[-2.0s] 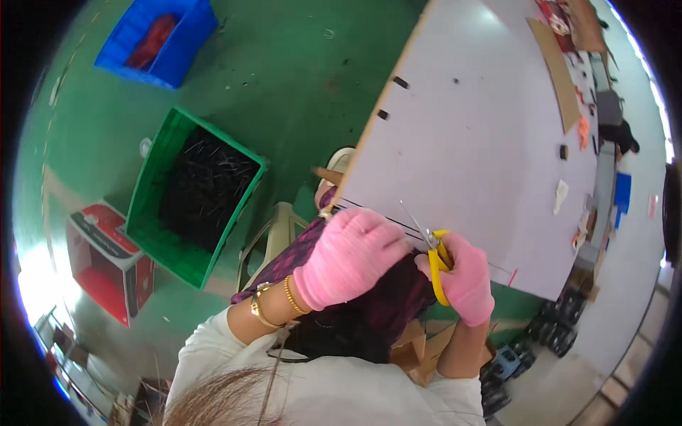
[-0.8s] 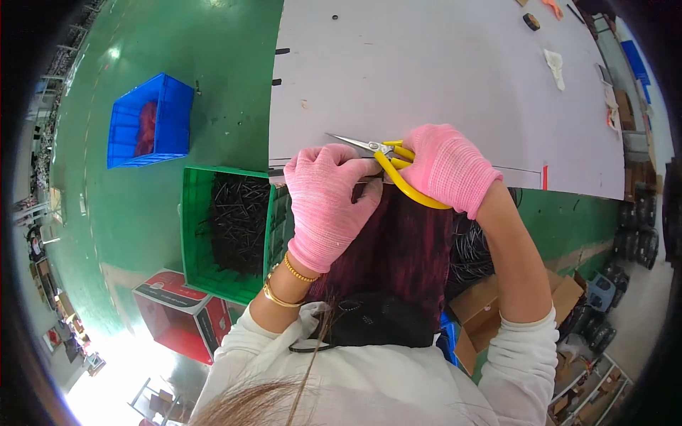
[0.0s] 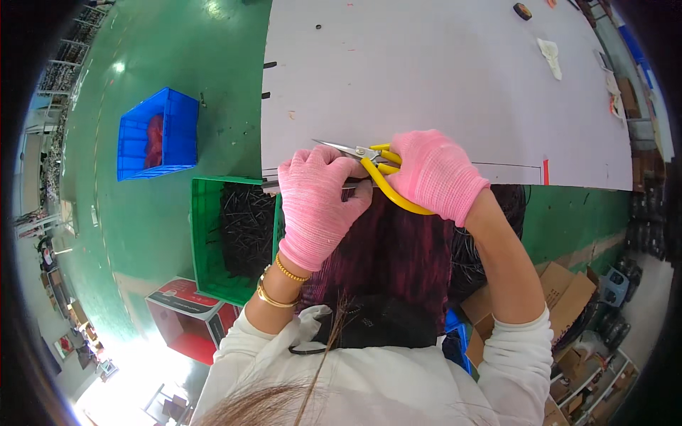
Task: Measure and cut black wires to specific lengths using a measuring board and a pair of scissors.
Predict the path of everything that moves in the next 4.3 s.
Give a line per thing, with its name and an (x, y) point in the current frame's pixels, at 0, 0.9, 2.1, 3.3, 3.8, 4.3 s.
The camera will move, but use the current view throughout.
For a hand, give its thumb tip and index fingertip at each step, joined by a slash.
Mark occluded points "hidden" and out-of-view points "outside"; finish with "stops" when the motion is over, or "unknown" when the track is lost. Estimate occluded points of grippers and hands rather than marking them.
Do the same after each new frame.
yellow-handled scissors: (374, 160) (381, 274) (378, 276) (462, 257) (455, 253) (440, 250)
long black wire: (355, 184) (401, 226) (418, 229) (428, 250) (407, 245) (392, 235)
short black wire piece: hidden hidden hidden (357, 250) (332, 249) (226, 242)
left hand: (360, 184)/(357, 172) (350, 238)/(348, 230) (354, 254)/(389, 245) (364, 277)/(410, 250) (344, 273)/(392, 227) (222, 249)/(223, 241)
right hand: (386, 171)/(405, 166) (364, 290)/(365, 276) (360, 289)/(368, 290) (422, 250)/(446, 250) (411, 249)/(433, 250) (394, 247)/(421, 248)

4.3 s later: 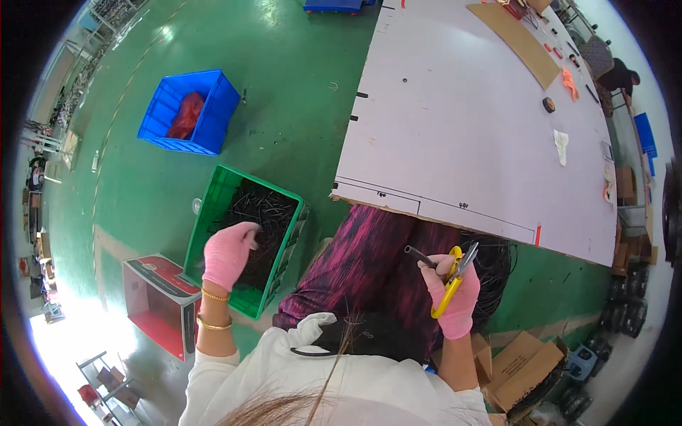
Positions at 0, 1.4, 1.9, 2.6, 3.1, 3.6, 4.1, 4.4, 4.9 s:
yellow-handled scissors: (456, 275) (428, 213) (432, 215) (426, 213) (424, 212) (443, 210) (427, 204) (423, 202) (419, 202)
long black wire: (421, 257) (361, 202) (366, 202) (364, 202) (362, 202) (417, 215) (409, 212) stops
left hand: (254, 235)/(256, 228) (404, 225)/(408, 211) (405, 228)/(412, 213) (403, 228)/(410, 214) (402, 229)/(407, 215) (390, 217)/(402, 211) (388, 212)/(399, 205) (407, 217)/(411, 206) (405, 218)/(408, 206)
right hand: (420, 267)/(442, 271) (417, 227)/(428, 213) (420, 229)/(429, 214) (416, 225)/(425, 211) (414, 224)/(423, 210) (433, 219)/(444, 209) (436, 215)/(442, 205) (431, 212)/(440, 205) (426, 213)/(438, 208)

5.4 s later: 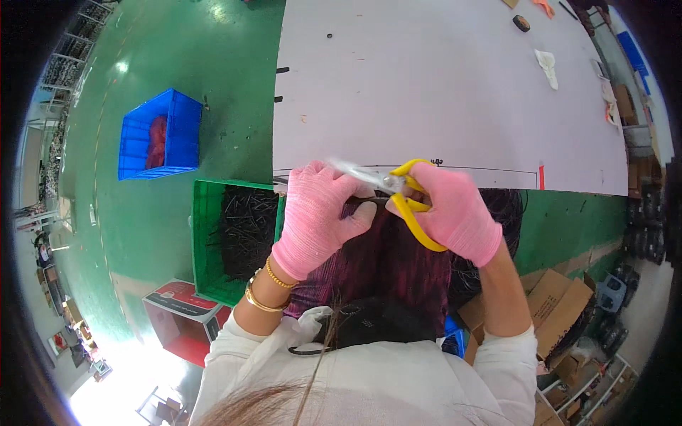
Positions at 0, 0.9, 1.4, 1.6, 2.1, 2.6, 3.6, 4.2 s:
yellow-handled scissors: (400, 190) (384, 271) (385, 272) (386, 278) (392, 286) (443, 247) (387, 243) (424, 198)
long black wire: (371, 199) (413, 231) (413, 231) (423, 234) (433, 241) (407, 240) (341, 242) (372, 186)
left hand: (367, 206)/(364, 196) (363, 241)/(363, 236) (360, 239)/(371, 221) (371, 248)/(402, 227) (376, 253)/(404, 242) (333, 262)/(364, 228) (370, 247)/(387, 237) (344, 228)/(341, 219)
right hand: (403, 199)/(407, 181) (358, 285)/(370, 275) (361, 284)/(370, 280) (379, 274)/(366, 287) (372, 304)/(377, 299) (421, 244)/(430, 239) (382, 260)/(396, 245) (409, 208)/(420, 199)

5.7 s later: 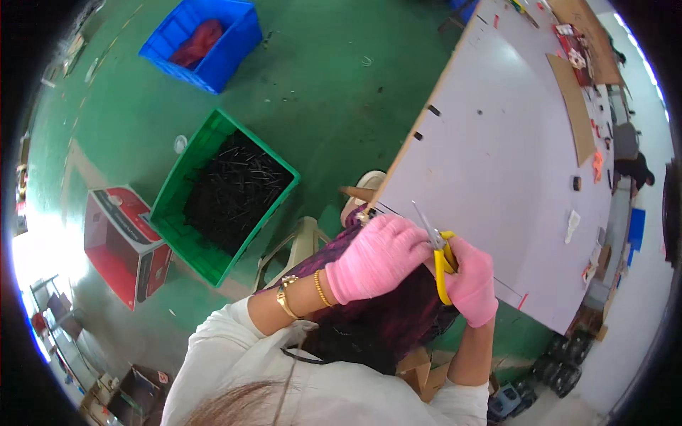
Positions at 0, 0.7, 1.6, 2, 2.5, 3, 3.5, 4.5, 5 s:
yellow-handled scissors: (439, 248) (450, 245) (443, 238) (440, 237) (447, 257) (390, 318) (388, 310) (391, 323) (389, 333)
long black wire: (428, 255) (431, 253) (431, 252) (426, 253) (430, 255) (446, 289) (443, 299) (448, 309) (456, 324)
left hand: (415, 260)/(425, 248) (403, 247)/(422, 245) (425, 254)/(433, 247) (421, 255)/(429, 246) (422, 254)/(427, 246) (418, 278)/(420, 275) (412, 290)/(415, 287) (430, 310)/(457, 254) (423, 320)/(466, 270)
right hand: (431, 256)/(443, 247) (447, 257)/(461, 258) (447, 254)/(458, 252) (442, 256)/(455, 255) (450, 266)/(457, 261) (386, 317)/(376, 319) (363, 318)/(371, 311) (370, 329)/(370, 328) (375, 332)/(369, 336)

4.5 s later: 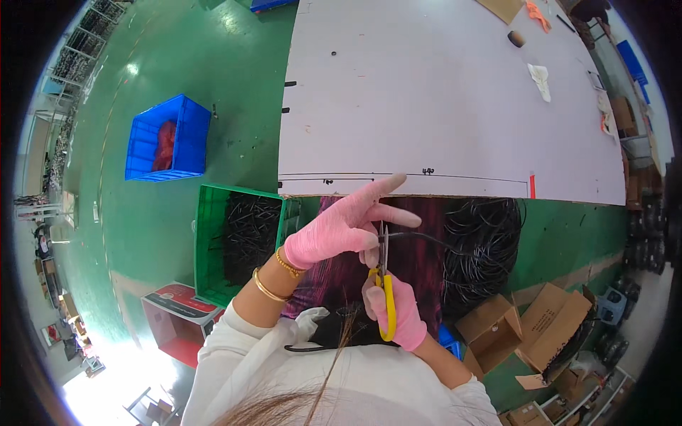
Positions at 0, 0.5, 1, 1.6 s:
yellow-handled scissors: (384, 277) (385, 288) (457, 277) (476, 283)
long black wire: (410, 234) (430, 247) hidden hidden
left hand: (375, 241)/(395, 177) (375, 255)/(414, 187) (352, 242)/(372, 205) (205, 226)/(202, 220)
right hand: (361, 290)/(366, 290) (369, 292)/(365, 297) (437, 268)/(445, 268) (473, 272)/(467, 274)

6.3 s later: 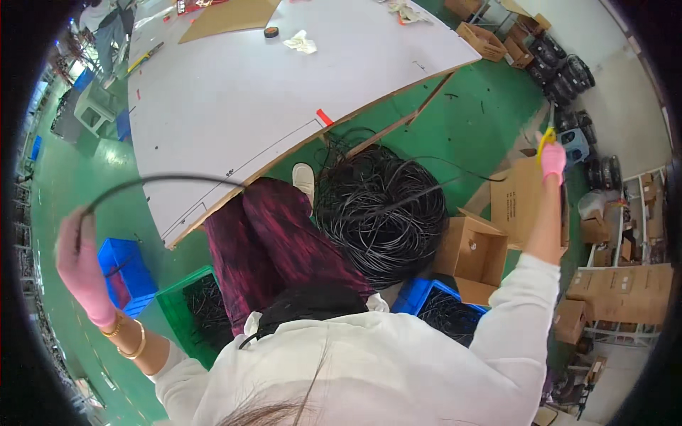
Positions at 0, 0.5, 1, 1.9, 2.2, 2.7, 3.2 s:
yellow-handled scissors: (549, 132) (271, 237) (288, 164) (265, 167) stops
long black wire: (176, 177) (252, 244) (234, 207) (228, 196) stops
left hand: (77, 232)/(74, 220) (238, 258)/(232, 247) (204, 246)/(200, 227) (202, 235)/(197, 217) (211, 235)/(205, 216) (210, 235)/(203, 216) (209, 231)/(201, 212)
right hand: (526, 131)/(532, 137) (260, 255)/(250, 240) (283, 176)/(281, 169) (262, 178)/(263, 168) (263, 178)/(261, 169) stops

